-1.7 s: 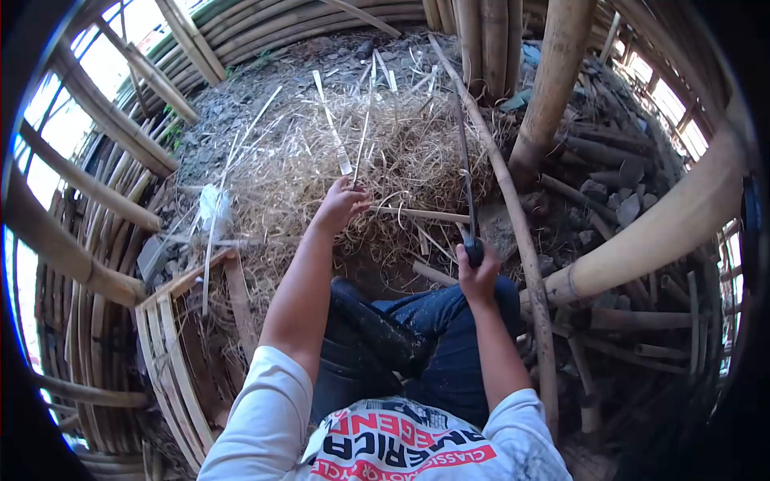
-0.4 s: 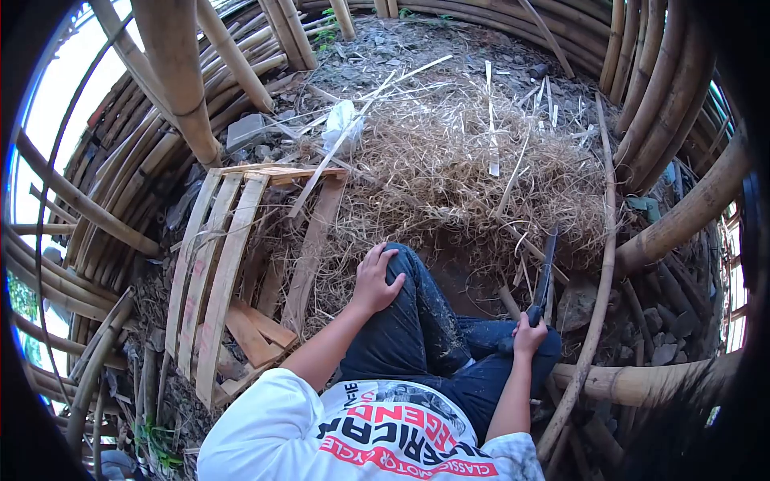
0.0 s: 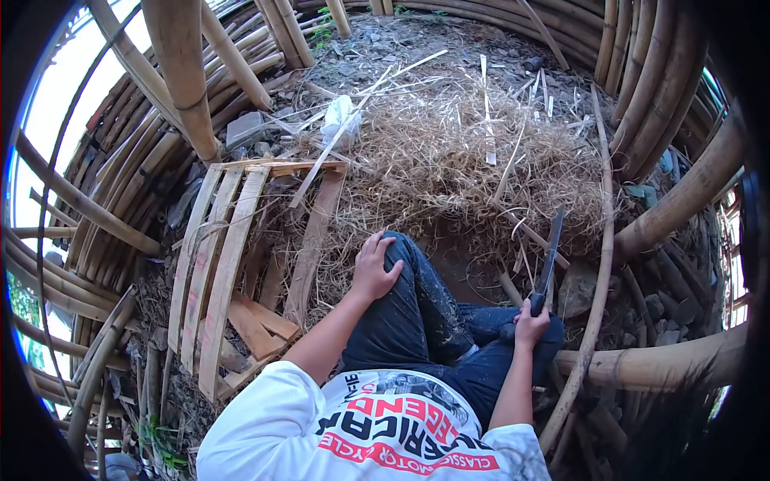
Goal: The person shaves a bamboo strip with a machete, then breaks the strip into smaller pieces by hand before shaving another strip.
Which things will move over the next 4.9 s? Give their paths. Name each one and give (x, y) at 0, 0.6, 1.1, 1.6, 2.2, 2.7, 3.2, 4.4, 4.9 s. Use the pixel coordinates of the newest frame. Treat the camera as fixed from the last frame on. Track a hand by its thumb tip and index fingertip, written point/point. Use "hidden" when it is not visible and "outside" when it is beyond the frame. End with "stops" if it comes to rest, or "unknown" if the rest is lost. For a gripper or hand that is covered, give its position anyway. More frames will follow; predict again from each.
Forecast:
machete with black handle: (547, 267) (535, 274) (531, 271) (517, 283) (576, 234) (568, 243) (571, 289) (576, 311) (579, 327)
long pale bamboo strip: hidden hidden hidden hidden hidden hidden hidden (517, 255) (530, 234)
tapered tan bamboo strip: (533, 234) (533, 234) (533, 234) (533, 234) (533, 234) (533, 234) (533, 234) (533, 234) (515, 242)
left hand: (401, 260)/(392, 236) (401, 260)/(392, 236) (401, 259)/(395, 237) (404, 257)/(400, 237) (406, 256)/(401, 233) (409, 253)/(403, 231) (409, 255)/(402, 232) (518, 265)/(512, 267) (522, 254)/(519, 260)
right hand: (530, 295)/(529, 300) (523, 295)/(525, 298) (515, 294)/(522, 295) (503, 311)/(514, 310) (570, 261)/(565, 269) (565, 267)/(567, 271) (579, 322)/(583, 319) (572, 345)/(573, 343) (571, 367)/(572, 361)

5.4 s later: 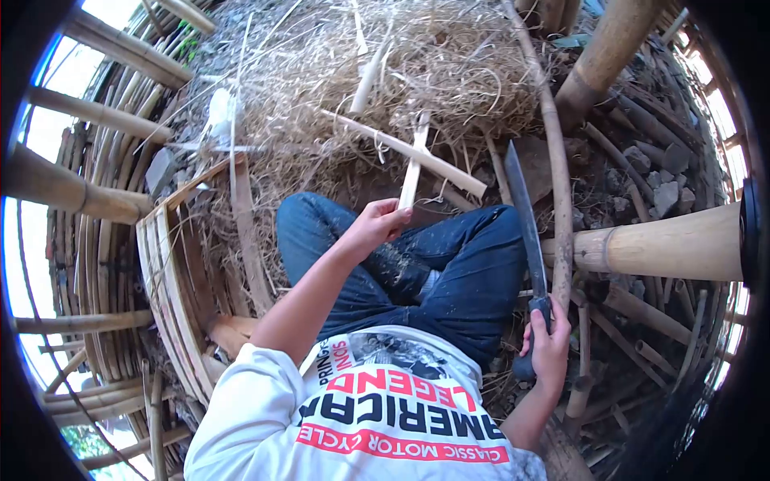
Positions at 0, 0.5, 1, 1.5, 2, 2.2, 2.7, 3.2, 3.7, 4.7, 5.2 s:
machete with black handle: (533, 250) (525, 265) (509, 270) (499, 279) (495, 278) (494, 282) (487, 278) (481, 285) (458, 300) (521, 258) (511, 254)
long pale bamboo strip: (415, 166) (407, 172) (393, 178) (358, 191) (221, 292) (199, 296) (160, 250) (223, 278) (246, 272) stops
tapered tan bamboo strip: (409, 150) (399, 149) (392, 151) (377, 142) (360, 180) (347, 194) (308, 200) (317, 233) (327, 234) outside (421, 77)
left hand: (411, 205)/(407, 216) (400, 219)/(396, 228) (383, 232)/(382, 243) (325, 257)/(330, 264) (164, 355)/(178, 366) (131, 360)/(142, 367) (47, 358)/(50, 345) (119, 362)/(123, 370) (178, 330)/(165, 308) outside (322, 199)/(303, 176)
right hand: (534, 307)/(539, 291) (526, 322)/(532, 303) (512, 326)/(515, 308) (503, 335)/(509, 314) (499, 331)/(503, 311) (499, 333)/(504, 314) (497, 328)/(501, 312) (499, 335)/(502, 317) (491, 358)/(492, 328) (529, 318)/(531, 302) (496, 314)/(506, 295)

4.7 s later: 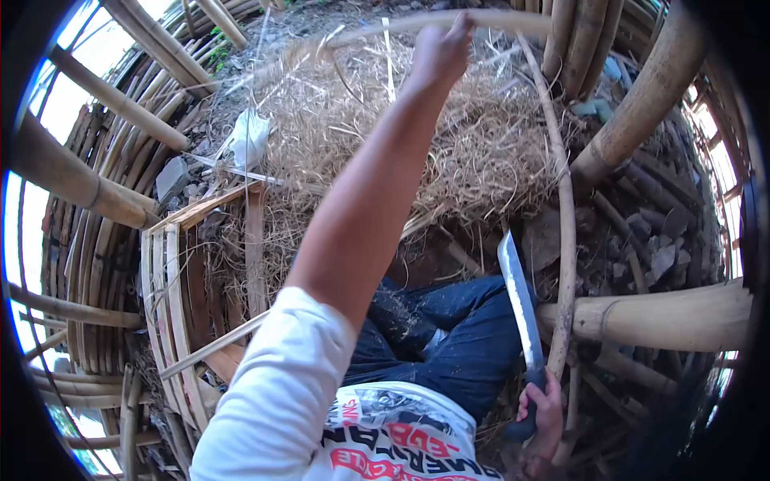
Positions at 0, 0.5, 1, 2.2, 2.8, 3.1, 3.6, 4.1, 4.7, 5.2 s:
machete with black handle: (527, 327) (517, 322) (497, 321) (497, 333) (457, 308) (430, 311) (417, 321) (386, 304) (384, 296) (414, 300)
long pale bamboo strip: (267, 319) (267, 319) (268, 314) (337, 201) (349, 219) (353, 225) (352, 223) (356, 246) (356, 261) (356, 256)
tapered tan bamboo strip: (439, 19) (454, 146) stops
left hand: (468, 17)/(466, 41) (348, 255)/(329, 228) (271, 316)/(249, 319) (351, 212)/(334, 195) (342, 332)/(319, 332) (354, 335)/(331, 331) (355, 349)/(351, 346) (362, 388)/(356, 386) (278, 381)/(260, 370) (364, 379)/(341, 377)
right hand: (529, 380)/(532, 366) (499, 375)/(509, 358) (484, 375)/(492, 357) (480, 384)/(490, 368) (448, 363)/(459, 341) (433, 384)/(447, 355) (425, 387)/(436, 357) (395, 359)/(405, 331) (393, 350)/(402, 323) (409, 353)/(424, 328)

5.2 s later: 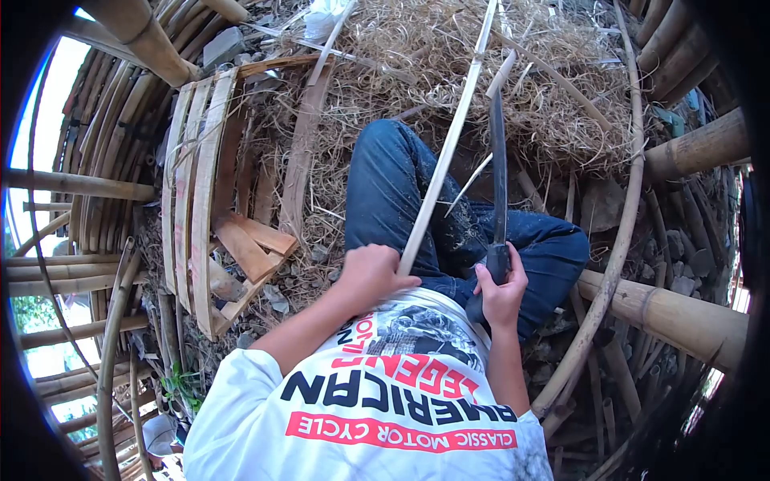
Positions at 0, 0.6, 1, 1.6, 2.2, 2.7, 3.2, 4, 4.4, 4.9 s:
machete with black handle: (499, 204) (383, 201) (368, 219) (390, 200) (387, 198) (375, 199) (382, 189) (371, 199) (361, 208) (368, 202)
long pale bamboo strip: (452, 138) (445, 129) (445, 139) (442, 129) (442, 131) (431, 131) (434, 132) (441, 137) (446, 140) (447, 138)
left hand: (416, 281)/(388, 273) (406, 257)/(406, 266) (405, 270)/(404, 275) (400, 270)/(387, 293) (396, 275)/(385, 290) (381, 274)/(370, 297) (383, 275)/(370, 301) (384, 286)/(372, 306) stops
right hand: (478, 262)/(497, 239) (439, 278)/(446, 244) (444, 274)/(441, 245) (460, 250)/(473, 238) (465, 234)/(476, 224) (452, 233)/(467, 227) (452, 232)/(468, 228) (449, 233)/(464, 227) (439, 243)/(455, 237) (446, 237)/(462, 233)

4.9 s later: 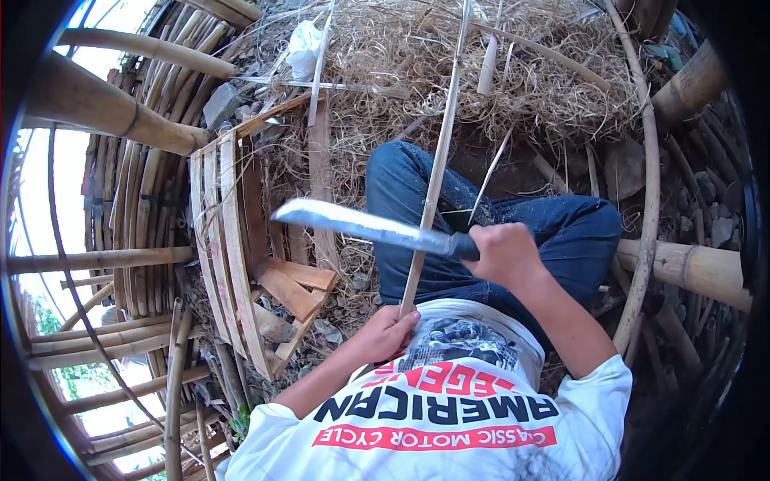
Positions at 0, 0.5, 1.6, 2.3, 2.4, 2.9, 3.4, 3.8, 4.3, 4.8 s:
machete with black handle: (385, 232) (399, 211) (403, 212) (385, 249) (393, 221) (396, 203) (394, 196) (407, 184) (417, 195) (415, 190)
long pale bamboo strip: (442, 154) (441, 150) (442, 145) (441, 146) (438, 149) (435, 147) (429, 149) (439, 137) (444, 135) (447, 153)
left hand: (419, 310)/(410, 329) (414, 309)/(406, 330) (413, 305)/(404, 326) (417, 311)/(405, 328) (411, 313)/(401, 331) (411, 315)/(402, 333) (403, 308)/(400, 328) (410, 287)/(414, 309) (420, 277)/(422, 297) (421, 294)/(417, 306)
right hand: (468, 249)/(482, 241) (476, 242)/(490, 230) (482, 242)/(497, 233) (467, 263)/(478, 249) (477, 239)/(488, 225) (480, 227)/(490, 216) (478, 217)/(488, 206) (476, 217)/(491, 211) (472, 238)/(500, 225) (481, 224)/(513, 213)

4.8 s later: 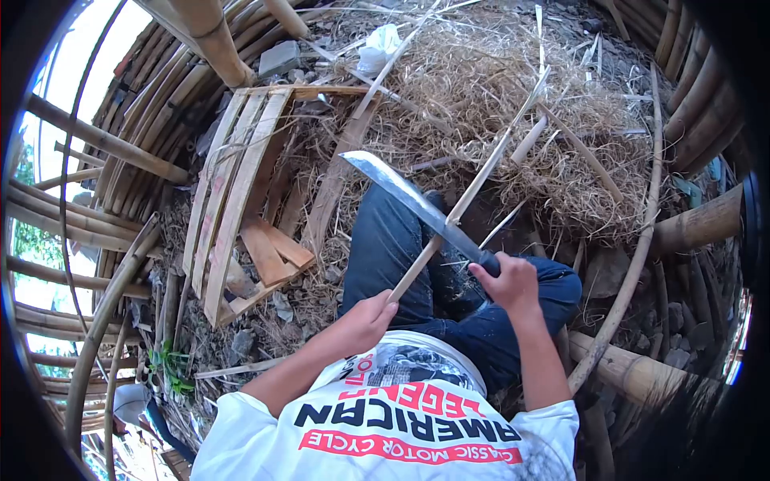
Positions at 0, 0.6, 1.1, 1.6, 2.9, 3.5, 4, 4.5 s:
machete with black handle: (427, 214) (421, 207) (420, 202) (399, 206) (414, 194) (433, 176) (436, 170) (383, 208)
long pale bamboo strip: (469, 196) (454, 187) (459, 186) (440, 190) (459, 186) (473, 177) (476, 174) (481, 172)
left hand: (398, 301)/(389, 311) (378, 290)/(371, 300) (382, 289)/(374, 301) (349, 284)/(342, 298) (372, 286)/(365, 301) (381, 281)/(376, 294) (373, 280)/(369, 293) (388, 276)/(385, 286)
right hand: (469, 265)/(498, 267) (458, 266)/(487, 272) (465, 252)/(493, 256) (449, 248)/(480, 251) (457, 242)/(488, 246) (465, 225)/(496, 237) (466, 218)/(497, 227) (414, 255)/(451, 258)

